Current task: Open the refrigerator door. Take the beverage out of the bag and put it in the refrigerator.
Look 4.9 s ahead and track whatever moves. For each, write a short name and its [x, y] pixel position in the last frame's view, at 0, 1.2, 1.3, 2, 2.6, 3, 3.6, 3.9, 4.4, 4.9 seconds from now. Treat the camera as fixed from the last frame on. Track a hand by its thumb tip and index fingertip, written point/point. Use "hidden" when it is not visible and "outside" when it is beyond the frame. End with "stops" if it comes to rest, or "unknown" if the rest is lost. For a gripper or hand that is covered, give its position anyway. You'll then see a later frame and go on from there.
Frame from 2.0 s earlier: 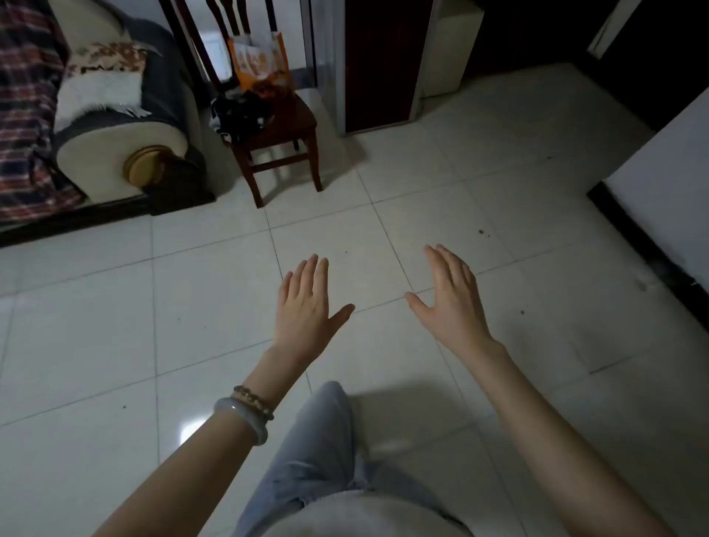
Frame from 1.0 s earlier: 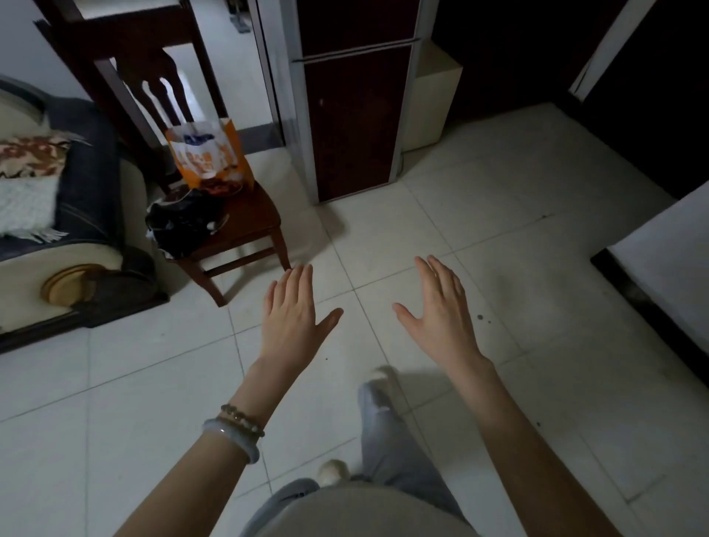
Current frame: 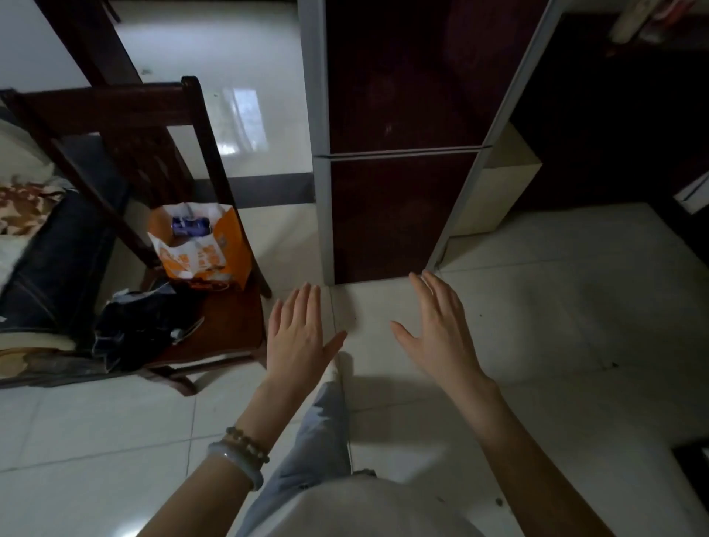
dark red upper refrigerator door: [427, 72] [427, 72] [427, 72] outside outside outside [602, 14] [665, 14] outside outside
left hand: [344, 333]/[310, 291] [315, 13]/outside outside outside outside [381, 43]/outside [576, 157]/[598, 76] [601, 136]/[612, 68] [662, 65]/outside [625, 139]/[654, 101]
right hand: [392, 321]/[414, 274] [343, 24]/outside outside outside outside [395, 29]/outside [604, 123]/[691, 35] [703, 123]/outside [692, 85]/outside outside

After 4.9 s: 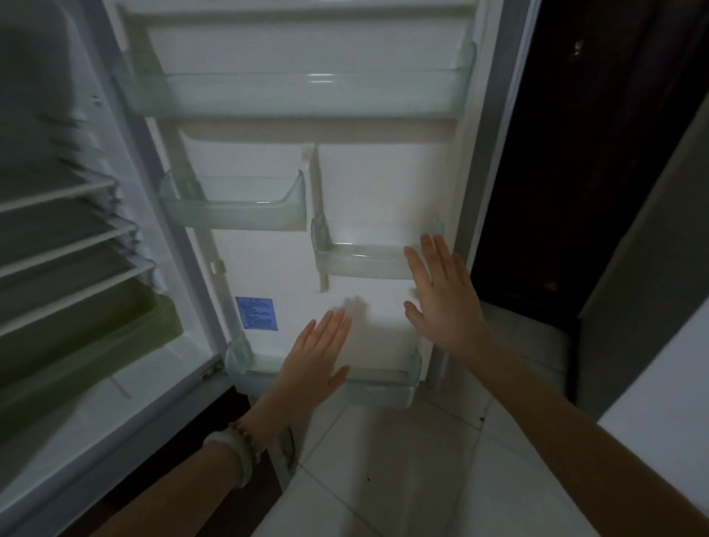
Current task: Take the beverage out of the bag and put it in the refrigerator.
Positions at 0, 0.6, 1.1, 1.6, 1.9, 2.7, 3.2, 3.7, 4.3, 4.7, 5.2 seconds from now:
dark red upper refrigerator door: [327, 188] [329, 176] [325, 171] [322, 179] stops
left hand: [347, 367]/[343, 320] [350, 393]/[332, 380] [356, 409]/[340, 367] [338, 377]/[317, 366] [217, 476]/[163, 450] unknown
right hand: [411, 309]/[412, 251] [429, 271]/[417, 220] [425, 249]/[412, 202] [367, 318]/[344, 276] [257, 447]/[215, 411] outside outside outside outside outside outside

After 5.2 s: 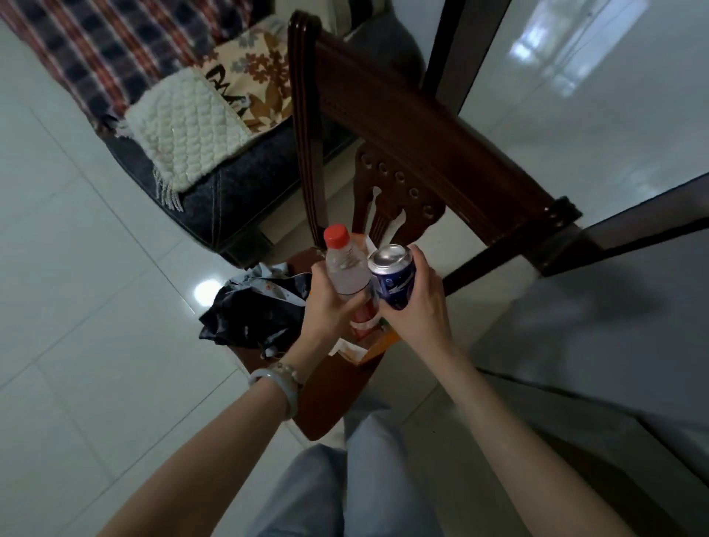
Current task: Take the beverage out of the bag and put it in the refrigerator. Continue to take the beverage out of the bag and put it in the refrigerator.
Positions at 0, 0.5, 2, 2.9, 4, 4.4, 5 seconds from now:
blue beverage can: [392, 277] [445, 440] hidden hidden hidden hidden hidden
red-capped water bottle: [350, 279] [379, 394] hidden outside outside outside outside
left hand: [372, 289]/[338, 267] [402, 444]/[374, 378] unknown
right hand: [378, 303]/[413, 247] [413, 458]/[490, 415] unknown

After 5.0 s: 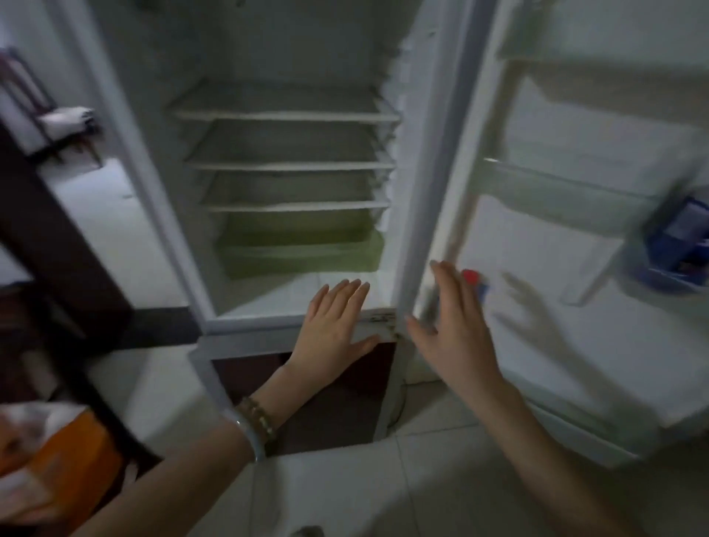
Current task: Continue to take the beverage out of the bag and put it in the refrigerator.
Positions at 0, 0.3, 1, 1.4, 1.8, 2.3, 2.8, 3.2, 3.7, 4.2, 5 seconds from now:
red-capped water bottle: hidden hidden hidden [33, 470] [33, 470] [33, 470] [33, 470] [33, 470] [73, 474] outside outside
green-capped water bottle: hidden hidden hidden [84, 456] [84, 456] [101, 460] [89, 460] [64, 430] [59, 428] [21, 408] [59, 389]
left hand: [378, 335]/[363, 291] [226, 367]/[202, 328] outside outside outside outside outside outside [64, 458]/[56, 495] outside outside
right hand: [406, 316]/[434, 265] [257, 366]/[261, 313] outside outside outside [2, 460]/[6, 444] [9, 463]/[10, 450] outside outside/[2, 399] outside outside/[22, 354]

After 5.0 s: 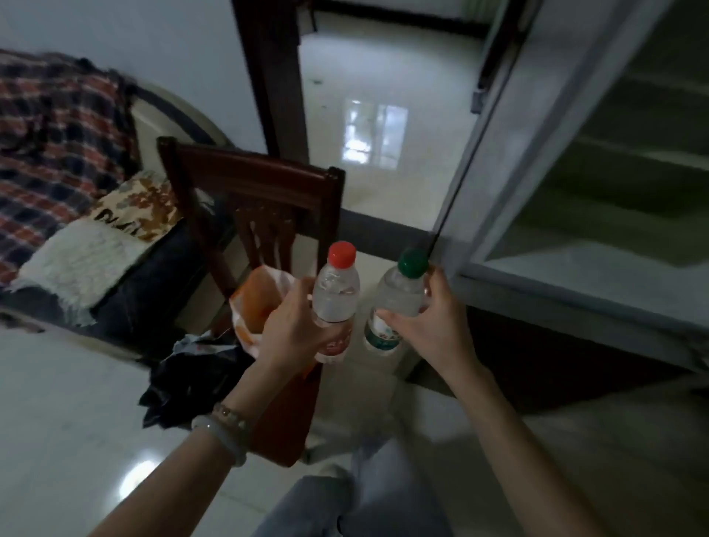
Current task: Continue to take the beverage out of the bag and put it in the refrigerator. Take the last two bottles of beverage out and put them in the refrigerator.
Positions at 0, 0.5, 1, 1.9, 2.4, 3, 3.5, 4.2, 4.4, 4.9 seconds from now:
red-capped water bottle: [336, 301] outside outside outside outside stops
green-capped water bottle: [395, 302] outside outside outside outside outside stops
left hand: [353, 321]/[321, 288] outside outside outside outside [656, 444]/[631, 376] [369, 382]/[327, 343] [253, 321]/[229, 298] [265, 307]/[253, 300] [236, 340]/[227, 324]
right hand: [377, 313]/[405, 266] outside outside outside outside outside [388, 376]/[377, 325] [274, 292]/[269, 275] [272, 296]/[267, 283] [258, 344]/[263, 334]

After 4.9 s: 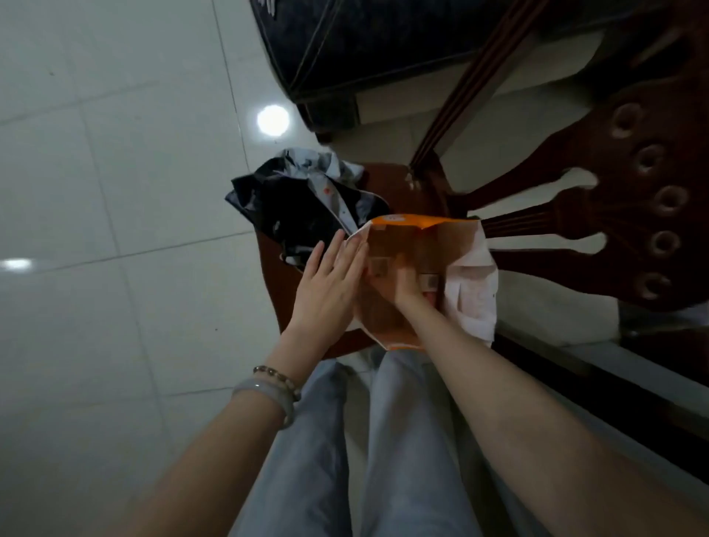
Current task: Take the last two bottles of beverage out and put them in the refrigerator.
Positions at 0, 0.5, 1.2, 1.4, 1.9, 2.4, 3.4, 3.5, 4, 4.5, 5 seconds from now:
red-capped water bottle: [430, 282] [430, 282] [430, 282] [427, 295] [432, 300] [424, 286] hidden hidden outside outside outside
white-capped clear water bottle: [380, 268] [384, 274] [503, 289] [497, 287] [501, 282] [541, 352] hidden hidden hidden outside outside
left hand: [343, 281]/[359, 242] [337, 281]/[349, 228] [441, 291]/[430, 289] [432, 273]/[422, 275] [438, 280]/[425, 285] [447, 323]/[418, 275] unknown
right hand: [370, 273]/[391, 259] [357, 268]/[391, 269] [462, 308]/[521, 268] [457, 305]/[513, 267] [458, 302]/[518, 265] [481, 371]/[573, 319] unknown

